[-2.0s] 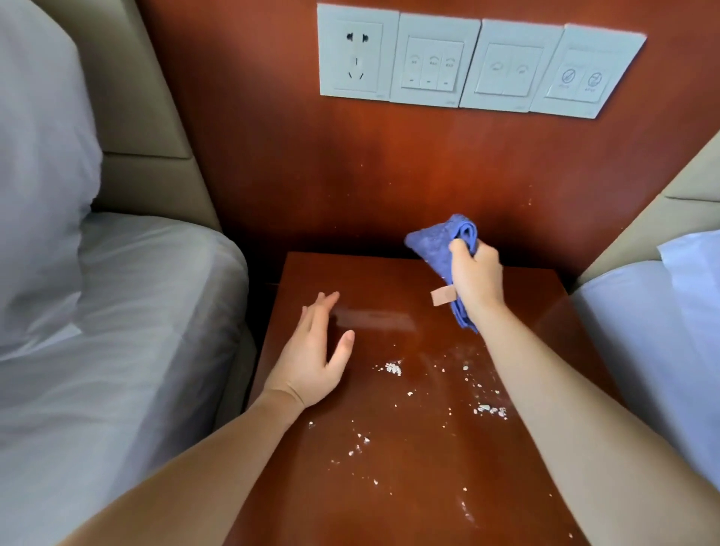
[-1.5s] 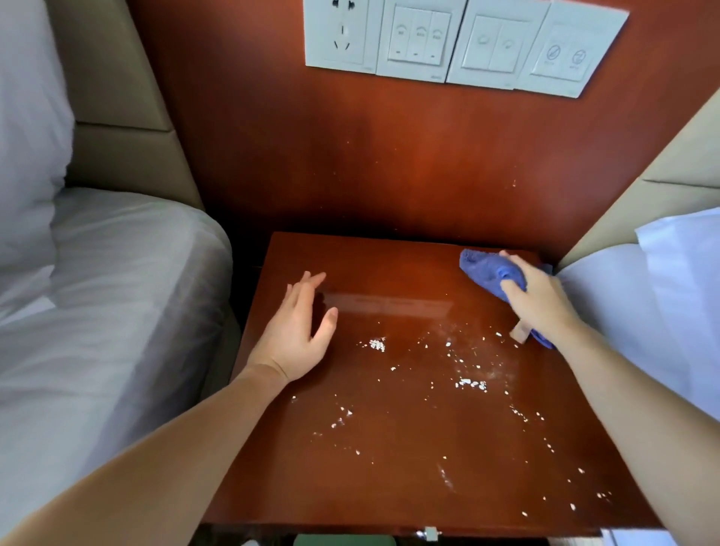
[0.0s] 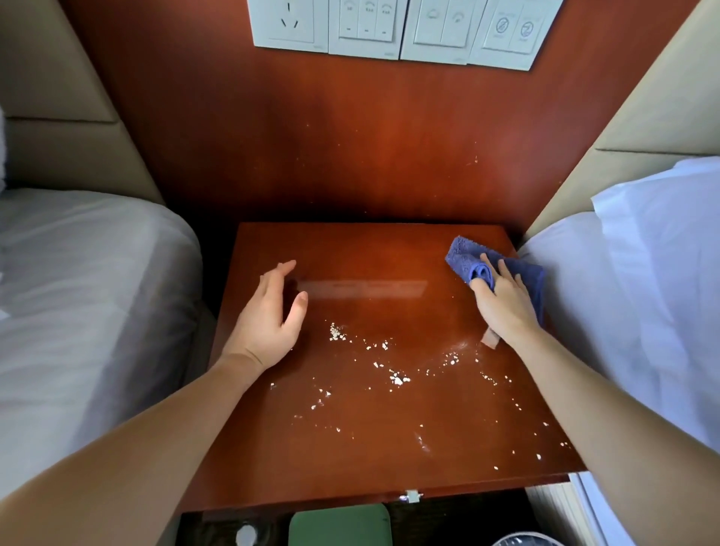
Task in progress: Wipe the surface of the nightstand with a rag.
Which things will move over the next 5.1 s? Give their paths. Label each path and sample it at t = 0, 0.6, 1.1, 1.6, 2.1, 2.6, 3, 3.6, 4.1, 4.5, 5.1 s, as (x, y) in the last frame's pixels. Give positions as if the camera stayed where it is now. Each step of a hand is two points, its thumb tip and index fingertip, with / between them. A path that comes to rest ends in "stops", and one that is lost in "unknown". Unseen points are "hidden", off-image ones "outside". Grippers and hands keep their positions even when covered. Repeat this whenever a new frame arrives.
blue rag: (493, 274) (375, 276) (517, 307) (459, 343) (351, 286) (571, 314) (604, 441) (425, 399) (394, 303) (459, 259) (312, 284)
left hand: (302, 291)/(292, 258) (301, 289)/(292, 259) (304, 292)/(296, 259) (304, 292)/(296, 259) (297, 291)/(291, 258) (302, 295)/(298, 264) (285, 296)/(288, 270) (241, 374)/(241, 336) (237, 371)/(231, 331) (236, 370)/(236, 331) (218, 382)/(226, 330)
right hand: (477, 277)/(486, 254) (392, 270)/(384, 284) (523, 306)/(517, 307) (440, 345)/(452, 325) (343, 284)/(340, 288) (589, 302)/(570, 305) (611, 453)/(596, 472) (381, 373)/(410, 357) (401, 292)/(386, 294) (466, 257)/(462, 263) (320, 286)/(308, 281)

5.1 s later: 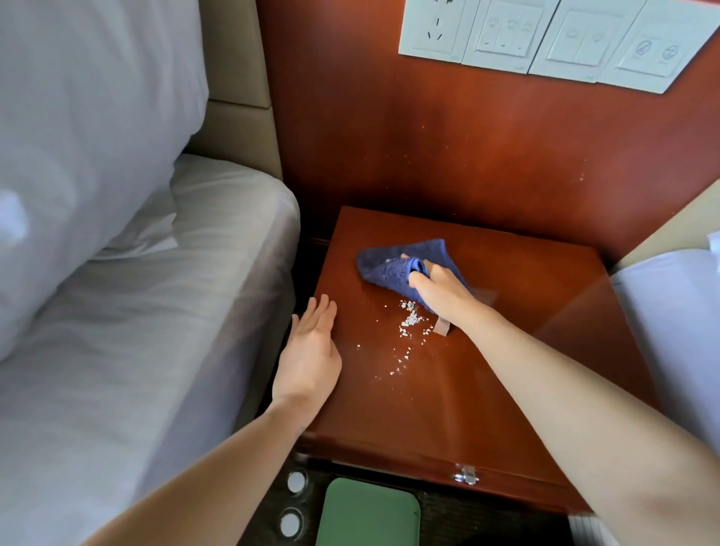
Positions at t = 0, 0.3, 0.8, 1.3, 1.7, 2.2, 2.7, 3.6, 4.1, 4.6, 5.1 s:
blue rag: (403, 268) (398, 302) (441, 213) (379, 222) (358, 286) (387, 348) (428, 329) (558, 294) (447, 315) (498, 306) (329, 365)
left hand: (316, 333)/(327, 292) (315, 335)/(328, 293) (316, 332)/(321, 290) (324, 327)/(321, 284) (318, 326)/(308, 284) (320, 320)/(311, 288) (321, 316)/(316, 283) (327, 321)/(324, 287) (328, 321)/(326, 287) (325, 322)/(326, 290) (208, 346)/(218, 321)
right hand: (411, 271)/(398, 265) (419, 305)/(402, 311) (453, 202)/(444, 205) (361, 217)/(366, 205) (358, 302)/(334, 296) (407, 351)/(362, 371) (445, 318)/(408, 332) (529, 287)/(536, 269) (438, 319)/(428, 306) (519, 310)/(509, 307) (333, 376)/(313, 347)

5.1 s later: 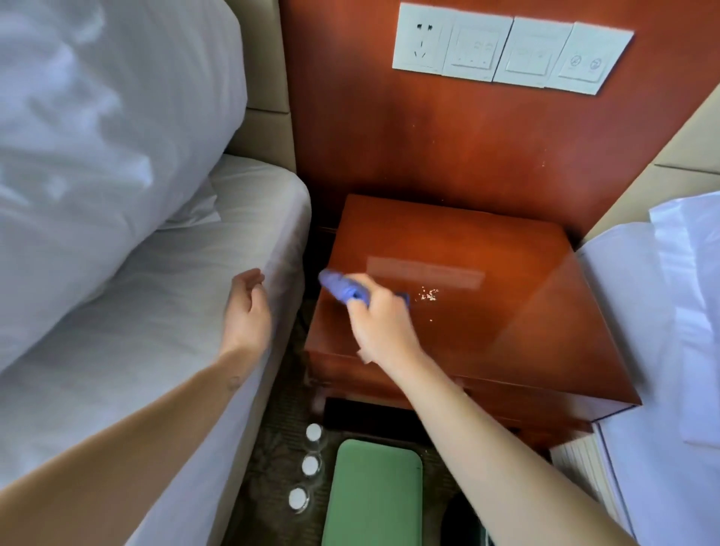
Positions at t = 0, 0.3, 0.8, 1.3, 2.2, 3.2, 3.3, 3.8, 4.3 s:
blue rag: (349, 289) (357, 329) (399, 310) (439, 300) (491, 235) (423, 237) (401, 224) (361, 280) (440, 318)
left hand: (253, 287)/(258, 271) (313, 333)/(317, 300) (375, 327)/(372, 290) (410, 300)/(408, 272) (387, 259)/(369, 229) (306, 287)/(307, 278) (301, 309)/(298, 297) (285, 308)/(286, 297) (345, 301)/(347, 278)
right hand: (352, 295)/(336, 278) (300, 373)/(301, 332) (388, 342)/(361, 312) (430, 310)/(404, 286) (524, 213)/(508, 219) (430, 219)/(426, 219) (411, 207)/(400, 204) (337, 299)/(320, 272) (459, 352)/(412, 337)

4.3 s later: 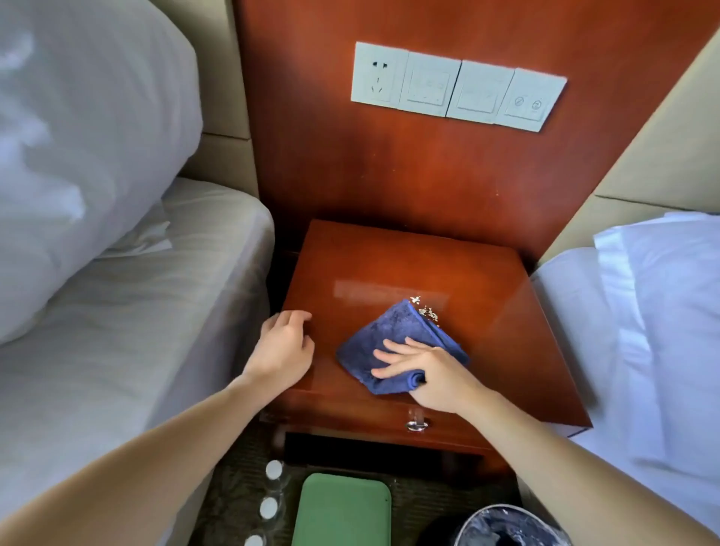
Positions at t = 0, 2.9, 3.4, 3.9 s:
blue rag: (399, 346) hidden (435, 299) (435, 301)
black trash can with plastic liner: (506, 529) hidden hidden (419, 536)

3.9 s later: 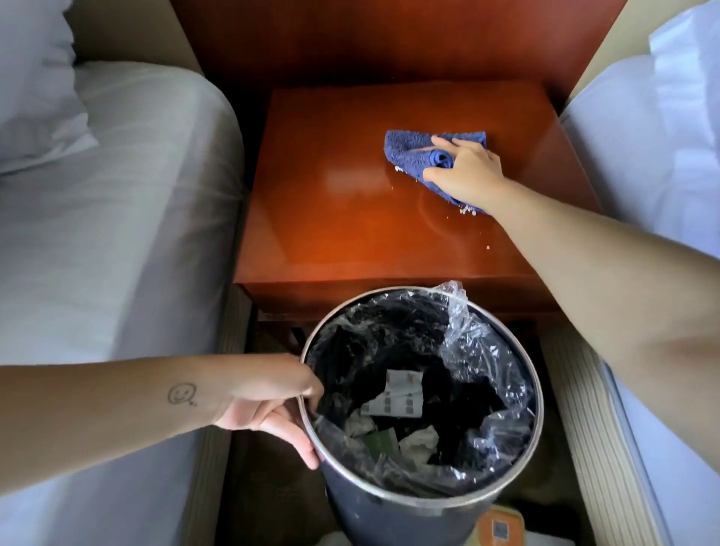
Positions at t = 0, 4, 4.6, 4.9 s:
blue rag: (433, 161) (602, 175) (484, 232) (424, 323)
black trash can with plastic liner: (420, 405) (420, 430) (416, 418) (419, 424)
left hand: (303, 414)/(325, 425) (321, 434)/(323, 452) (303, 412)/(323, 417) (311, 416)/(336, 419)
right hand: (426, 166)/(436, 133) (622, 157)/(617, 169) (479, 250)/(448, 221) (441, 326)/(401, 308)

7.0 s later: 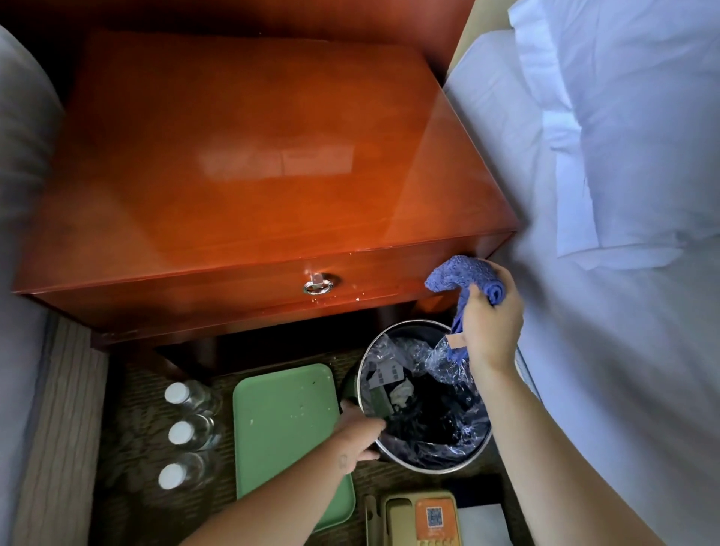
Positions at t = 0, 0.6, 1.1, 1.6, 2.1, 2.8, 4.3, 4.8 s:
blue rag: (465, 290) (458, 285) (324, 319) (245, 392) (282, 323) (388, 257) (429, 359) (434, 356)
black trash can with plastic liner: (422, 397) (367, 415) (277, 406) (258, 420) (263, 411) (283, 405) (414, 397) (428, 397)
left hand: (384, 423)/(365, 408) (305, 470)/(314, 470) (226, 462)/(240, 451) (208, 454)/(220, 444) (214, 463)/(227, 443) (225, 464)/(237, 452) (371, 404)/(358, 388) (389, 360)/(391, 337)
right hand: (479, 293)/(475, 265) (459, 291)/(458, 264) (328, 340)/(324, 303) (246, 397)/(238, 373) (285, 340)/(283, 313) (387, 247)/(399, 237) (438, 362)/(423, 324) (464, 375)/(449, 350)

